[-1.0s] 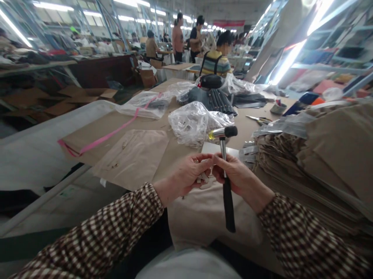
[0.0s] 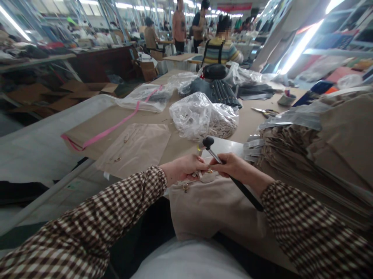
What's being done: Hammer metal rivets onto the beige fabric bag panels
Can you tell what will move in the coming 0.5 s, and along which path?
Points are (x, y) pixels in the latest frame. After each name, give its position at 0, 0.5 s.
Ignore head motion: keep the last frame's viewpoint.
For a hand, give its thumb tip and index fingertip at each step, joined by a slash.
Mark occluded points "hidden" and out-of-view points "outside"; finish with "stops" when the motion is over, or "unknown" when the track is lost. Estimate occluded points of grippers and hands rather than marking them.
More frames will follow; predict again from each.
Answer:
black and yellow mallet: (228, 172) (214, 164)
left hand: (216, 169)/(208, 169) (206, 172)/(205, 169)

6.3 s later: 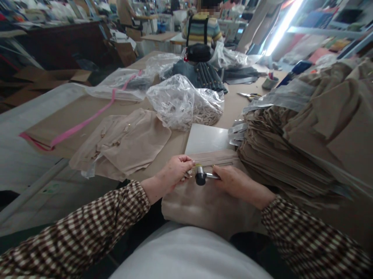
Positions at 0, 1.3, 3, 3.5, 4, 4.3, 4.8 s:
black and yellow mallet: (214, 177) (219, 159) outside outside (205, 168) (215, 167) (234, 161)
bunch of small beige pull tabs: (188, 174) (198, 171) hidden (124, 143) (154, 147) (182, 158) (207, 163)
beige fabric panel: (207, 200) (209, 199) (122, 140) stops
beige fabric panel: (338, 120) (338, 120) outside outside (198, 191) (206, 194) (206, 194)
left hand: (197, 163)/(193, 166) (214, 166)/(208, 168) unknown
right hand: (216, 178)/(216, 181) (218, 165)/(216, 166) outside outside (188, 155)/(191, 157) (190, 149)/(195, 152) (215, 145)/(220, 150)

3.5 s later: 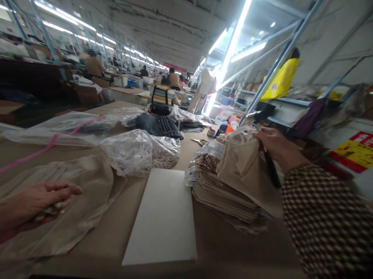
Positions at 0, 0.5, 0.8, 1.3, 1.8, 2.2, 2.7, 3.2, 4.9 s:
black and yellow mallet: (267, 155) (158, 221) (165, 218) (181, 208) (184, 208) (178, 205) (177, 206) (189, 202) (235, 192)
bunch of small beige pull tabs: (51, 211) (98, 209) (132, 216) (158, 215) hidden hidden hidden hidden hidden
beige fabric panel: (248, 167) (150, 255) (160, 255) (160, 255) (163, 253) (164, 248) (165, 251) (164, 250) (24, 222)
left hand: (78, 178)/(82, 192) (121, 188)/(117, 195) (142, 186)/(146, 196) (167, 185)/(167, 200) (177, 203)/(170, 209) (169, 210)/(168, 214) (167, 211)/(166, 214) (162, 211)/(157, 216) unknown
right hand: (249, 133)/(250, 138) (141, 209)/(144, 211) (140, 204)/(147, 205) (165, 194)/(171, 198) (172, 210)/(175, 208) (174, 212)/(177, 214) (175, 213)/(175, 215) (185, 207)/(184, 208) (223, 192)/(223, 195)

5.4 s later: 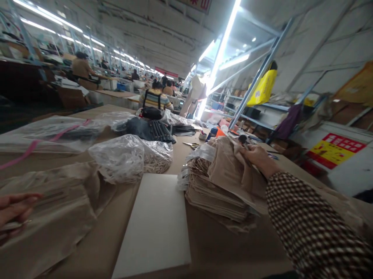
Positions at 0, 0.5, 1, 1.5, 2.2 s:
black and yellow mallet: (247, 147) (173, 202) (153, 221) (170, 214) (150, 213)
bunch of small beige pull tabs: hidden (74, 226) (130, 224) (138, 223) hidden
beige fabric panel: (236, 167) (163, 218) (143, 271) (143, 271) (139, 268)
right hand: (240, 149)/(242, 153) (135, 202)/(144, 203) (128, 213)/(135, 212) (150, 202)/(155, 203) (147, 219)/(147, 221)

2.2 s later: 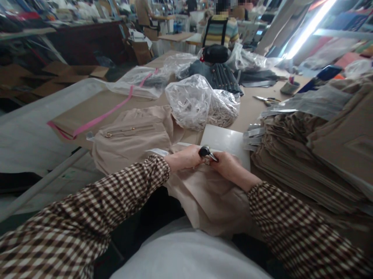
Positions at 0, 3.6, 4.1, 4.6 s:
black and yellow mallet: (214, 158) outside outside outside
beige fabric panel: (207, 192) (131, 135) stops
right hand: (212, 162)/(211, 164) outside outside (353, 179)/(346, 192)

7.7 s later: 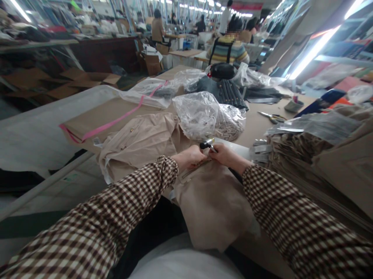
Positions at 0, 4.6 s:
black and yellow mallet: (213, 150) (250, 193)
beige fabric panel: (213, 201) (142, 147)
left hand: (211, 159)/(204, 160) (207, 150)/(211, 156)
right hand: (211, 155)/(211, 157) (227, 165)/(227, 164)

